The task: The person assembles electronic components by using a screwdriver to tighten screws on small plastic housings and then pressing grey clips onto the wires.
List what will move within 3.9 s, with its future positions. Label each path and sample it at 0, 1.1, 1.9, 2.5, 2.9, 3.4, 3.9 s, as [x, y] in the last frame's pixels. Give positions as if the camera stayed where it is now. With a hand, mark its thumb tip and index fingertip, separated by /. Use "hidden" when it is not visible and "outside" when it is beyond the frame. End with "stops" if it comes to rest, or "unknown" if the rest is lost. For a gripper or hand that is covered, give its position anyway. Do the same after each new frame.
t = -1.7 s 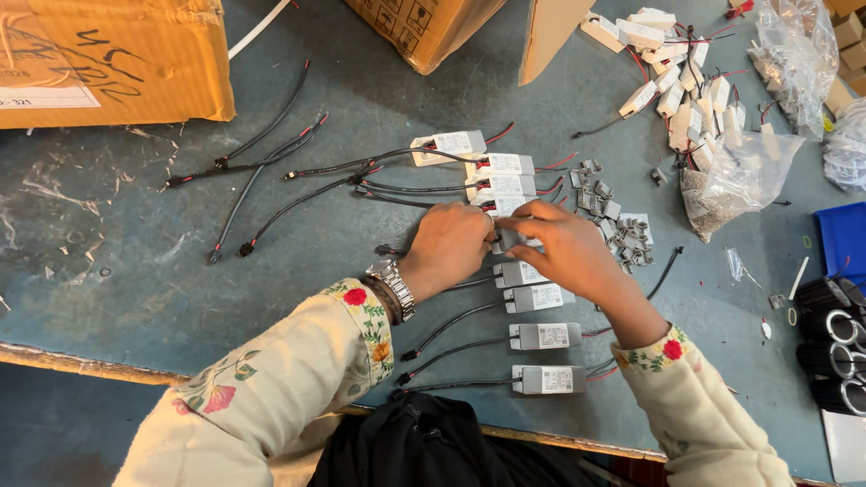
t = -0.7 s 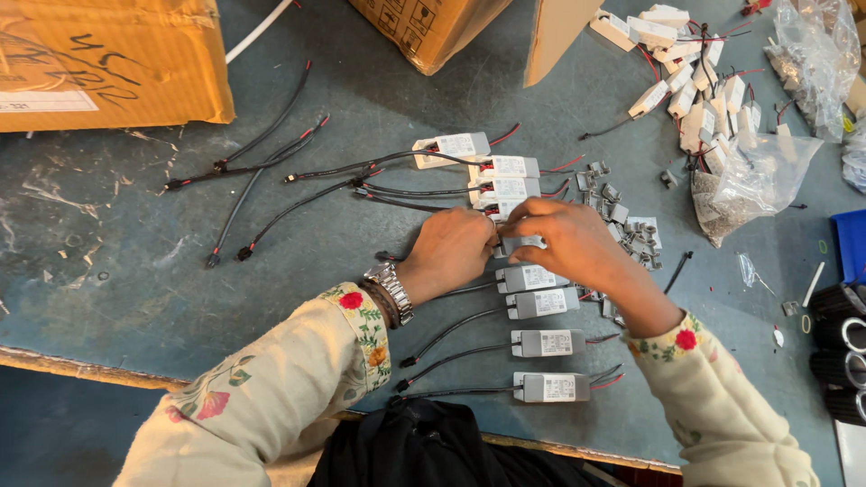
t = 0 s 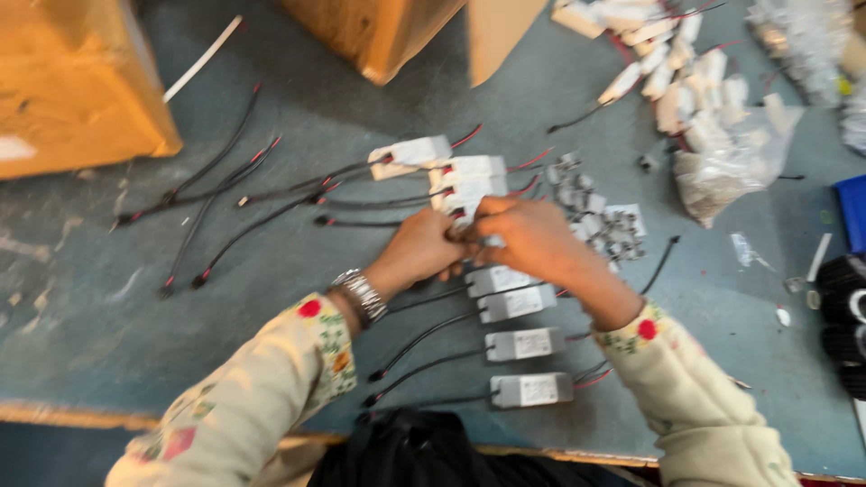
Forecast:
grey LED driver with wires: [467, 206] [467, 206] [491, 210] [489, 212] [481, 231] [481, 225] [473, 224]
grey LED driver with wires: [487, 241] [474, 248] [485, 261] stops
small grey clip: hidden hidden hidden hidden [486, 215] [469, 207] [459, 215]
left hand: [476, 249]/[464, 258] [461, 242]/[445, 250] [463, 223]/[453, 213] [451, 223]/[444, 215] [452, 230]/[447, 228] [450, 231]/[449, 227] [439, 226]/[437, 228]
right hand: [477, 260]/[471, 239] [474, 254]/[473, 236] [643, 290]/[644, 286] [643, 316]/[642, 295] [501, 234]/[487, 218] [477, 234]/[474, 195] [472, 240]/[467, 209]

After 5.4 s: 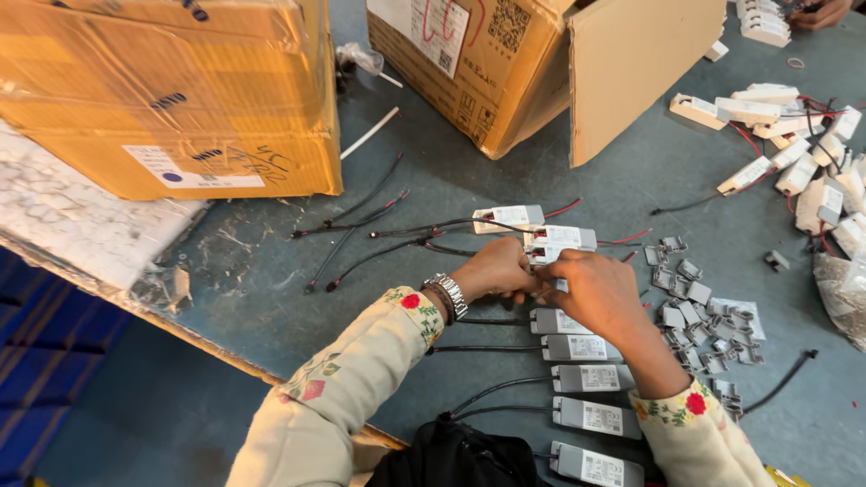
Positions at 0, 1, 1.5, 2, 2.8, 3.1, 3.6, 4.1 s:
yellow-handled screwdriver: [788, 479] [788, 479] [788, 479] outside outside outside [816, 397] [613, 266]
grey LED driver with wires: [555, 283] [549, 269] [609, 297] [617, 299] [583, 315] [578, 319] [578, 316] [570, 311]
left hand: [540, 289]/[522, 294] [545, 286]/[525, 288] [534, 292]/[526, 291] [536, 310]/[529, 299] [527, 297]/[529, 286] [526, 296]/[528, 286] [532, 309]/[533, 301] [535, 309]/[529, 303]
right hand: [541, 301]/[542, 278] [542, 297]/[544, 267] [719, 312]/[722, 301] outside outside outside outside/[831, 394] [650, 264]/[621, 279]

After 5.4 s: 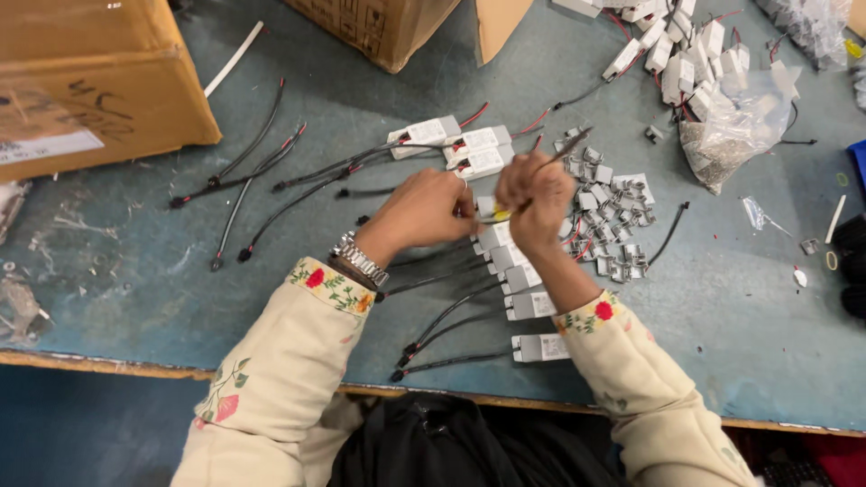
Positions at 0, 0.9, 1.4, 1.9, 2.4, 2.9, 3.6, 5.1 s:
yellow-handled screwdriver: [539, 172] [532, 169] [596, 204] [547, 194] [636, 217] [628, 213] [543, 249] [722, 384]
grey LED driver with wires: [495, 235] [493, 227] [504, 214] stops
grey LED driver with wires: [510, 256] [510, 256] [510, 256] [504, 240] [520, 234] stops
grey LED driver with wires: [522, 277] [522, 277] [522, 277] [522, 277] [522, 277] [527, 251] [499, 257] [536, 266]
left hand: [472, 228]/[460, 217] [458, 243]/[449, 232] [466, 261]/[456, 247] [470, 262]/[459, 248] [483, 269]/[469, 251] [482, 280]/[467, 262] [478, 282]/[465, 265] [510, 349]/[506, 332]
right hand: [560, 173]/[533, 193] [568, 168]/[536, 197] [647, 211]/[596, 230] [589, 205]/[553, 226] [689, 223]/[623, 244] [658, 226]/[607, 243] [570, 259]/[541, 279] [724, 387]/[657, 378]

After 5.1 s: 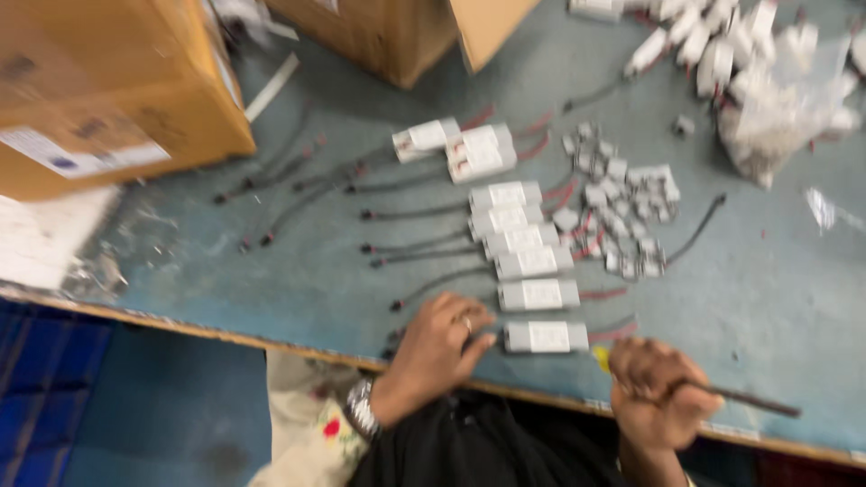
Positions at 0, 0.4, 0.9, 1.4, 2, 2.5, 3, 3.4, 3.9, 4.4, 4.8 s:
yellow-handled screwdriver: [683, 384] [680, 335] [667, 301] [577, 306] [616, 313] [647, 329] [657, 336] [700, 364] [704, 366] [712, 376] [696, 382]
grey LED driver with wires: [539, 294] [538, 306] [538, 304] [523, 308] [531, 308] [531, 310] [537, 307] stops
left hand: [490, 342]/[488, 326] [498, 319]/[495, 308] [490, 313]/[484, 313] [488, 312]/[482, 310] [488, 317]/[480, 317] [494, 318]/[491, 312] [491, 317]/[488, 312] [508, 318]/[498, 260] outside unknown
right hand: [723, 405]/[657, 395] [740, 362]/[647, 349] [669, 305]/[613, 316] [607, 308]/[573, 319] [659, 326]/[600, 335] [674, 342]/[607, 340] [704, 357]/[630, 352] [741, 385]/[663, 375] [756, 387]/[682, 374] [751, 399]/[672, 389] [737, 403]/[663, 392]

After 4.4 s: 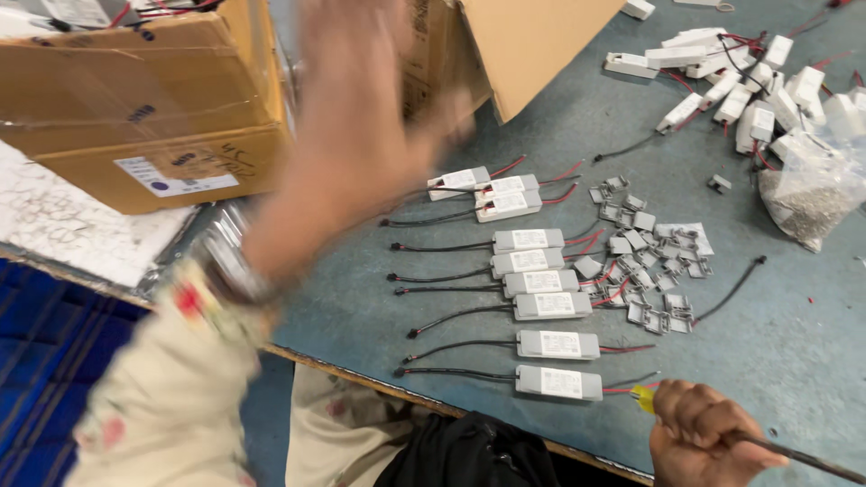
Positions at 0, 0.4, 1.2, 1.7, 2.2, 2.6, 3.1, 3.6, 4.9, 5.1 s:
yellow-handled screwdriver: [744, 437] [722, 441] [615, 350] [625, 383] [741, 464] [721, 438] [717, 469] [646, 420] [641, 410] [637, 417]
grey LED driver with wires: [528, 241] [528, 241] [528, 241] [528, 241] [528, 241] [528, 241] [528, 241] [527, 235] [528, 223] [527, 232]
grey LED driver with wires: [559, 383] [565, 377] [565, 370] [564, 389] [580, 387] [580, 389] [560, 378] [556, 367] [523, 354] [517, 359]
right hand: [786, 467]/[701, 447] [766, 466]/[687, 447] [640, 363]/[607, 376] [639, 397]/[611, 403] [734, 460]/[670, 447] [756, 467]/[690, 454] [703, 449]/[694, 458] [618, 405]/[629, 411] [610, 398]/[620, 402] [610, 402]/[618, 405]

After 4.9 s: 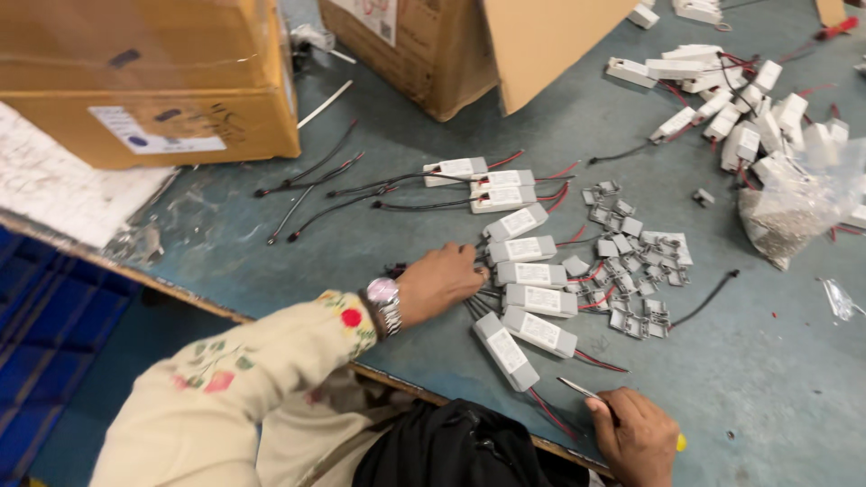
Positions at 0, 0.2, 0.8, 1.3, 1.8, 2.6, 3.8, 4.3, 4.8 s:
yellow-handled screwdriver: [620, 410] [616, 417] [623, 416] [623, 414] [644, 400] [681, 405] stops
grey LED driver with wires: [516, 223] [513, 233] [515, 229] [516, 224] [516, 225] [514, 228] [476, 65] [355, 88] [324, 215]
grey LED driver with wires: [522, 250] [520, 258] [521, 255] [520, 248] [522, 249] [518, 252] [482, 100] [360, 125] [317, 252]
grey LED driver with wires: [532, 275] [528, 283] [528, 280] [528, 273] [529, 274] [526, 277] [463, 139] [348, 171] [298, 281]
grey LED driver with wires: [540, 300] [536, 310] [539, 306] [539, 302] [541, 301] [537, 304] [481, 164] [364, 186] [318, 307]
grey LED driver with wires: [540, 331] [535, 340] [536, 336] [532, 332] [532, 333] [529, 338] [472, 199] [356, 228] [305, 357]
grey LED driver with wires: [506, 352] [500, 357] [498, 348] [491, 341] [494, 344] [490, 347] [463, 194] [329, 201] [272, 315]
left hand: [475, 287]/[474, 279] [468, 274]/[481, 266] [449, 269]/[468, 237] [449, 266]/[453, 257] [450, 272]/[454, 258] [448, 275]/[453, 260] [420, 34]/[433, 16] [278, 93]/[274, 82] [195, 255]/[212, 224]
right hand: [590, 398]/[600, 402] [589, 402]/[598, 405] [595, 402]/[604, 406] [592, 401]/[606, 405] [605, 380]/[616, 376] [628, 392]/[603, 388] [569, 393]/[589, 343] [507, 216]/[460, 160] [496, 229]/[464, 170]

